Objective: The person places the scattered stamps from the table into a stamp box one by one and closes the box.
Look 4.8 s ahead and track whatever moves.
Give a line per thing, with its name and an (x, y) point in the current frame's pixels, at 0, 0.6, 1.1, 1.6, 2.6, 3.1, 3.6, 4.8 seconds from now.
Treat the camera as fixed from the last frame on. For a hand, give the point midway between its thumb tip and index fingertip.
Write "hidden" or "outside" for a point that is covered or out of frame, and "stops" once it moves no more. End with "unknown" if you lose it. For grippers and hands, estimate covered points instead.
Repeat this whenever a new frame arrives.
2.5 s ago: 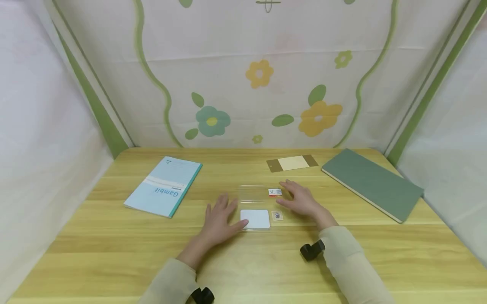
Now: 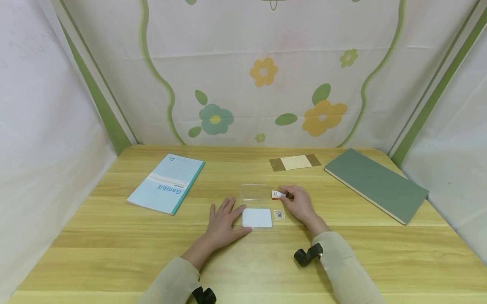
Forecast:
white and red stamp: (279, 194) (279, 194) (276, 194) (260, 202) (251, 219) stops
right hand: (281, 194) (280, 195) (280, 192) (263, 200) (254, 216) (254, 216) (274, 206) (282, 215)

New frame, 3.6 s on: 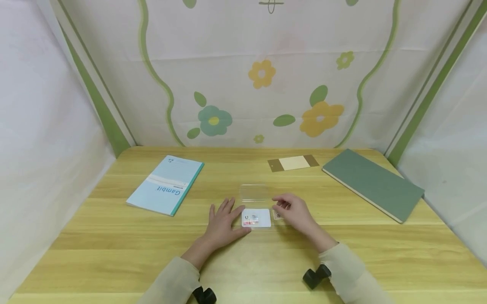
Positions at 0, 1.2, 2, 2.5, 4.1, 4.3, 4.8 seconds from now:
small beige square stamp: (277, 215) (279, 214) (279, 213) (274, 208) (265, 217) stops
right hand: (273, 205) (281, 215) (279, 213) (273, 207) (264, 216) (265, 216) (273, 194)

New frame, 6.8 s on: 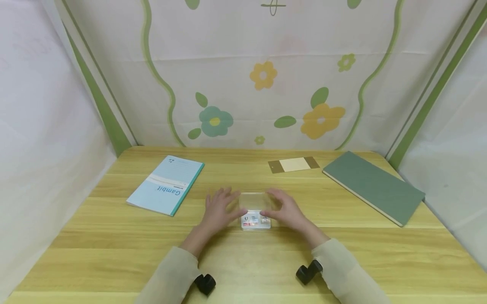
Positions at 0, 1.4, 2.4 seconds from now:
clear plastic stamp box lid: (253, 203) (255, 218) hidden
left hand: (244, 202) (245, 219) unknown

